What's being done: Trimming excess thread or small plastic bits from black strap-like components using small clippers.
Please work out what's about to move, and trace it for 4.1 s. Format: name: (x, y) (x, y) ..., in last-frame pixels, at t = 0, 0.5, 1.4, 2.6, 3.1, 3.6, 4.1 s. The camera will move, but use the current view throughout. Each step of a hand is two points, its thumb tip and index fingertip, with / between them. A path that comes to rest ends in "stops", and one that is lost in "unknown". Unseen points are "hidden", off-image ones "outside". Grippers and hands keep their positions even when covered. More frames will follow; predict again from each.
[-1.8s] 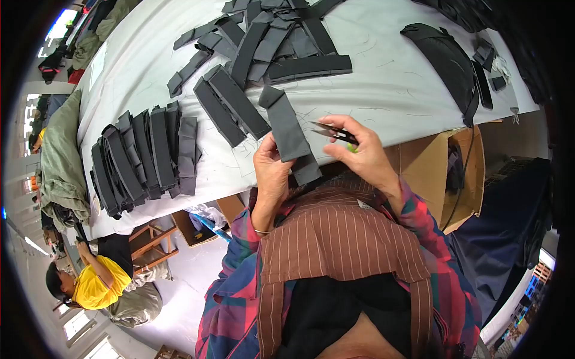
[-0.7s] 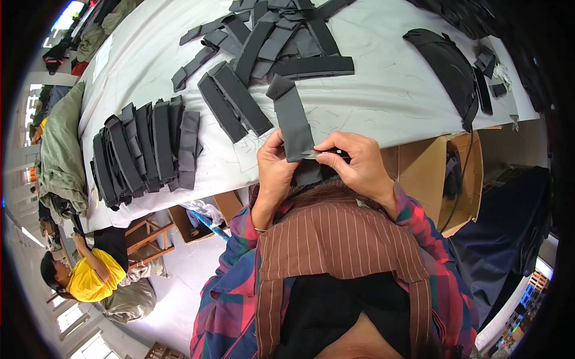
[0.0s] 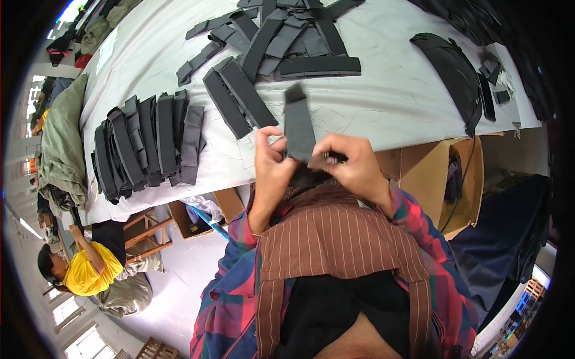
small thread clippers with green ribbon: (331, 158) (321, 164) (334, 142) (317, 148) (335, 118) (334, 119) (340, 116)
black padded strap with grey webbing: (299, 130) (296, 132) (300, 138) (309, 137) (313, 122) (316, 131) (310, 131)
left hand: (302, 149)/(282, 132) (294, 153)/(291, 142) (299, 157)/(294, 147) (308, 163)/(306, 149) (313, 169)/(318, 157) (325, 148)/(310, 114) (318, 135)/(302, 115)
right hand: (319, 162)/(315, 154) (313, 167)/(307, 159) (328, 144)/(332, 137) (314, 151)/(318, 141) (314, 132)/(328, 101) (319, 133)/(320, 102) (324, 123)/(327, 103)

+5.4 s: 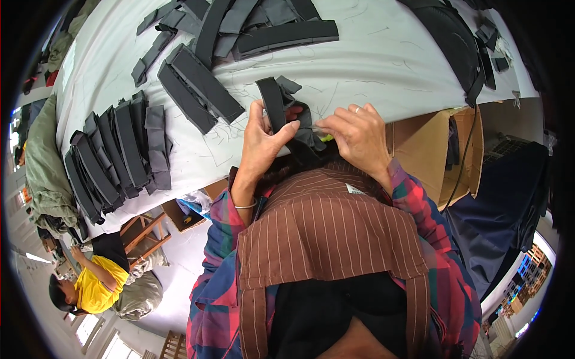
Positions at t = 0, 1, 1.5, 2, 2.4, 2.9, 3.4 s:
small thread clippers with green ribbon: (323, 134) (307, 126) stops
right hand: (328, 128)/(325, 124) (310, 127)/(312, 124) (312, 133)/(316, 129) (311, 131)/(316, 128) (314, 125)/(305, 117) (310, 118)/(307, 118) (309, 129)/(308, 119)

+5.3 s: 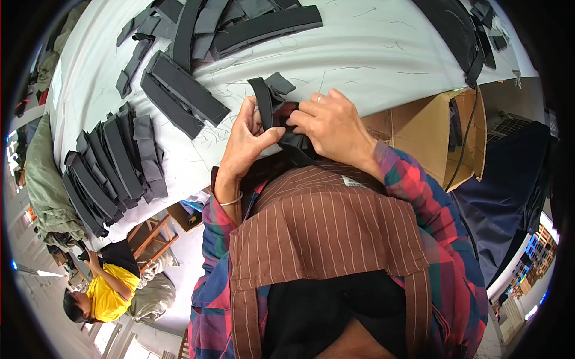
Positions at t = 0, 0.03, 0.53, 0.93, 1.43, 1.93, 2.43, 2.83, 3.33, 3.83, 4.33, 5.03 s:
small thread clippers with green ribbon: hidden hidden hidden hidden hidden hidden (350, 109) (343, 89) (314, 91) (307, 100) (264, 96) (279, 63)
black padded strap with grey webbing: (279, 118) (278, 119) (278, 118) (278, 119) (278, 119) (278, 120) (227, 159) (147, 186) (87, 186) (77, 203) stops
black padded strap with grey webbing: (171, 107) (171, 107) (171, 107) (171, 107) (171, 107) (171, 107) (171, 107) (171, 107) (171, 107) (168, 94) (186, 102) (222, 125)
left hand: (283, 129)/(274, 99) (284, 128)/(275, 99) (283, 127)/(274, 98) (283, 127)/(273, 98) (284, 127)/(273, 97) (284, 128)/(273, 98) (230, 189)/(243, 136) (157, 185)/(156, 126) (87, 180)/(79, 183) (196, 95)/(159, 92) (227, 113)/(187, 90) (270, 138)/(239, 107)
right hand: (302, 127)/(300, 122) (302, 127)/(300, 122) (305, 124)/(301, 120) (306, 121)/(302, 122) (300, 127)/(300, 123) (298, 128)/(298, 124) (352, 114)/(341, 103) (347, 94)/(340, 86) (320, 96)/(314, 88) (304, 103)/(297, 94) (264, 103)/(254, 85) (273, 64)/(271, 58)

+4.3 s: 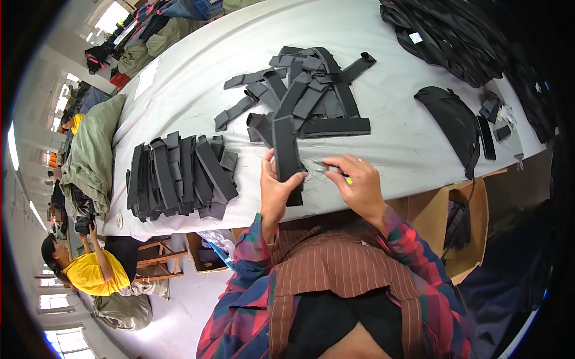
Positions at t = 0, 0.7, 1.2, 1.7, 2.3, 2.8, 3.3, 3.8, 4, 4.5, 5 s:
small thread clippers with green ribbon: (332, 169) (344, 152) (334, 169) (329, 190) (356, 181) (350, 150) (352, 159) (349, 170) (350, 169) (350, 174) (343, 181)
black padded strap with grey webbing: (287, 154) (309, 174) (313, 178) (308, 174) (319, 193) (323, 148) (316, 152) (317, 155) (320, 156) (319, 158) (316, 159)
left hand: (303, 174)/(278, 150) (327, 196)/(313, 172) (305, 185)/(319, 166) (300, 176)/(313, 159) (284, 170)/(309, 159) (322, 193)/(333, 157) (313, 177)/(320, 167) (313, 177)/(316, 165) (315, 180)/(320, 167) (314, 180)/(317, 167) (319, 179)/(316, 168)
right hand: (331, 173)/(328, 160) (342, 151)/(341, 148) (336, 171)/(333, 163) (338, 190)/(335, 181) (347, 189)/(347, 184) (339, 154)/(335, 159) (342, 161)/(342, 153) (344, 174)/(344, 163) (341, 172)/(343, 164) (345, 177)/(344, 168) (338, 186)/(337, 176)

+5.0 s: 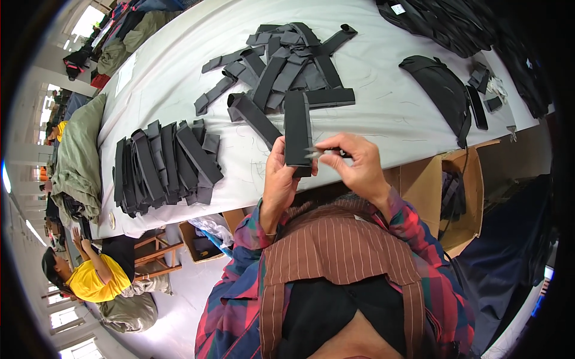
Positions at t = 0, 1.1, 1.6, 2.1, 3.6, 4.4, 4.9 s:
small thread clippers with green ribbon: (328, 153) (336, 130) (340, 130) (334, 131) (310, 162) (323, 161) (331, 146)
black padded strap with grey webbing: (297, 131) (308, 147) (310, 154) (298, 154) (308, 155) (295, 142) (308, 143)
left hand: (303, 152)/(299, 141) (300, 159)/(301, 157) (306, 169)/(309, 158) (292, 160)/(294, 149) (307, 175)/(301, 168) (309, 175)/(303, 170) (300, 169)/(291, 167)
right hand: (323, 157)/(322, 147) (322, 133)/(323, 137) (326, 132)/(327, 135) (321, 136)/(325, 122) (313, 165)/(304, 154) (315, 163)/(313, 161) (317, 148)/(324, 149)

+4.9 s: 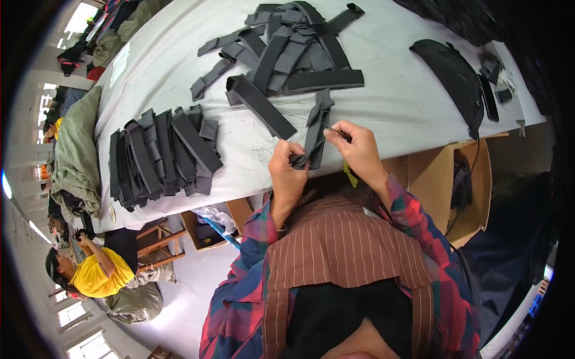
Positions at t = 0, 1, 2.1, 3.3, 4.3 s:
small thread clippers with green ribbon: (340, 134) (328, 149) (321, 146) (330, 134) (335, 149)
black padded strap with grey webbing: (315, 130) (309, 126) (309, 120) (314, 122) (326, 125)
right hand: (326, 135)/(332, 137) (326, 155)/(325, 144) (319, 149)/(324, 143) (328, 138)/(333, 132) (337, 153)/(336, 144)

